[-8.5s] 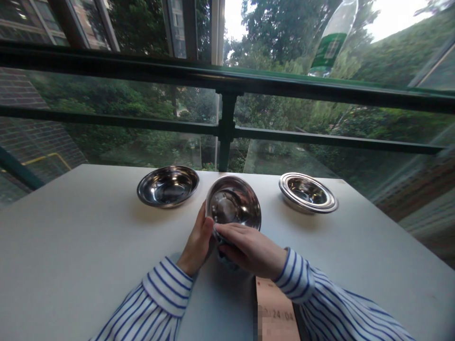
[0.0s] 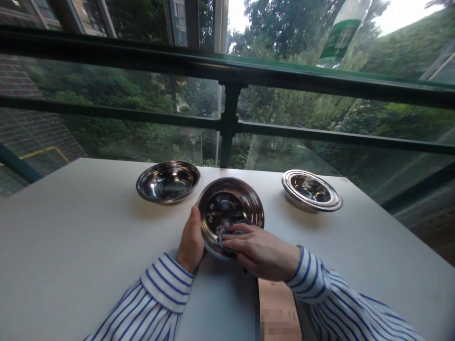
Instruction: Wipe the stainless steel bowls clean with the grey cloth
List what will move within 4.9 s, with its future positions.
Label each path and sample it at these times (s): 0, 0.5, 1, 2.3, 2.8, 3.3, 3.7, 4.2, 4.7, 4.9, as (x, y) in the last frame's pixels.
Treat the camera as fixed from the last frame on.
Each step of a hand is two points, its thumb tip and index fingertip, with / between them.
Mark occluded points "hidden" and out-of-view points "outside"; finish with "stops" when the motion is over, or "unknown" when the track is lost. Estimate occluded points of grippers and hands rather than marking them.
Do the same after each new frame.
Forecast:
stainless steel bowl: hidden (230, 217) (231, 217) (230, 220) (232, 221) (234, 223) (237, 226) (242, 233) stops
grey cloth: (226, 237) (239, 234) (224, 237) (236, 237) (249, 215) (255, 211) (237, 216) (238, 219) (237, 223) (235, 221)
right hand: (239, 250)/(221, 245) (245, 245)/(236, 246) (236, 251)/(220, 246) (245, 253)/(233, 256) (256, 208)/(244, 201) (258, 211)/(253, 186) (239, 215)/(227, 210) (244, 229)/(231, 214) (244, 232)/(235, 218) (242, 230)/(233, 218)

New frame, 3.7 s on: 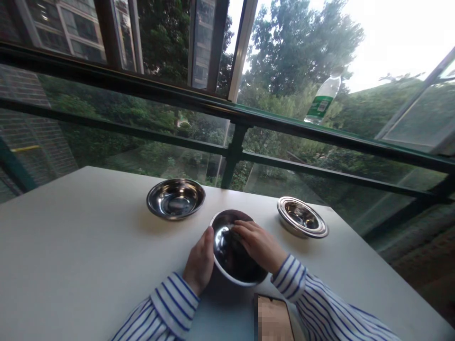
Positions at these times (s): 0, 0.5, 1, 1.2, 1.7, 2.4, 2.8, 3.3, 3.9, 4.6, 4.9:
stainless steel bowl: (239, 247) (243, 255) (246, 256) (245, 255) (244, 257) (243, 256) stops
grey cloth: (238, 237) (239, 240) (237, 244) (234, 242) (221, 256) (221, 244) (221, 262) (232, 237) (216, 245) (216, 247) (216, 252)
left hand: (212, 228)/(223, 233) (213, 230)/(220, 238) (217, 235)/(223, 233) (217, 234)/(223, 231) (216, 236)/(222, 232) (216, 235)/(221, 231) (214, 234)/(219, 231) (216, 234)/(221, 230) (213, 232)/(217, 226) stops
right hand: (240, 236)/(229, 231) (245, 251)/(233, 235) (244, 255)/(235, 240) (241, 252)/(233, 240) (230, 260)/(222, 257) (226, 251)/(221, 247) (236, 279)/(226, 281) (234, 244)/(232, 245) (220, 257)/(217, 251) (222, 260)/(218, 258) (222, 263)/(219, 262)

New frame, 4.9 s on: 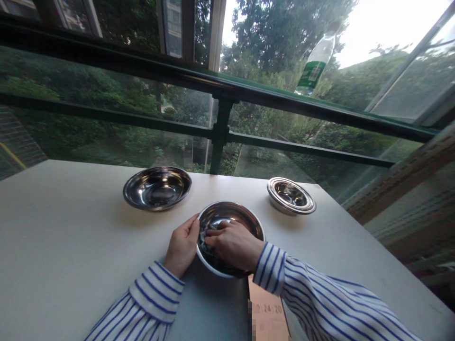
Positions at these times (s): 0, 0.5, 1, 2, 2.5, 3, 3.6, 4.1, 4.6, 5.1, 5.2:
grey cloth: (206, 239) (211, 228) (230, 225) (242, 235) (223, 256) (212, 248) (212, 240) (218, 251) (220, 245) (212, 248) (212, 246)
right hand: (213, 248)/(210, 247) (217, 235)/(217, 234) (232, 230)/(231, 230) (248, 243)/(249, 244) (236, 263)/(230, 271) (224, 258)/(215, 261) (221, 243)/(212, 247) (232, 260)/(216, 264) (232, 250)/(220, 252) (224, 259)/(213, 263) (223, 255)/(213, 257)

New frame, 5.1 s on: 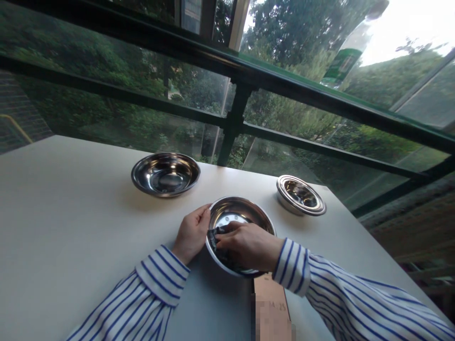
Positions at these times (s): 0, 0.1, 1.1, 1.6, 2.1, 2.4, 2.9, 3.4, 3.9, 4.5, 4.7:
grey cloth: (216, 240) (216, 237) (216, 223) (213, 232) (217, 222) (215, 237) (230, 214) (213, 231) (230, 213) (220, 216) (235, 217)
right hand: (228, 251)/(217, 253) (227, 247)/(216, 248) (224, 228)/(219, 230) (223, 248)/(220, 249) (220, 228)/(216, 232) (225, 250)/(221, 257) (231, 221)/(230, 224) (223, 244)/(218, 249) (232, 220)/(232, 223) (226, 222)/(222, 222) (238, 222)/(240, 224)

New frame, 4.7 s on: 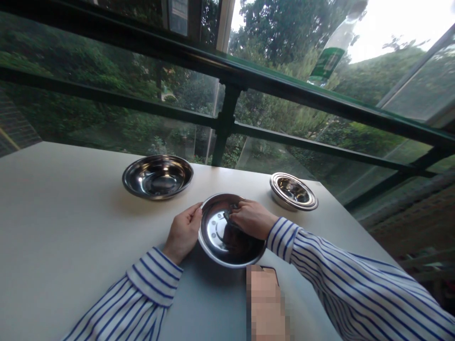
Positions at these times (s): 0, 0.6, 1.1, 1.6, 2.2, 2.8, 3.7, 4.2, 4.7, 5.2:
grey cloth: (230, 216) (239, 226) (227, 251) (210, 236) (210, 236) (215, 243) (208, 233) (212, 219) (216, 232) (225, 221)
right hand: (233, 221)/(235, 223) (244, 229)/(245, 233) (238, 257)/(231, 262) (220, 245)/(220, 250) (221, 245)/(217, 250) (229, 253)/(217, 259) (217, 239)/(207, 239) (218, 224)/(212, 222) (222, 237)/(216, 236) (226, 225)/(223, 224)

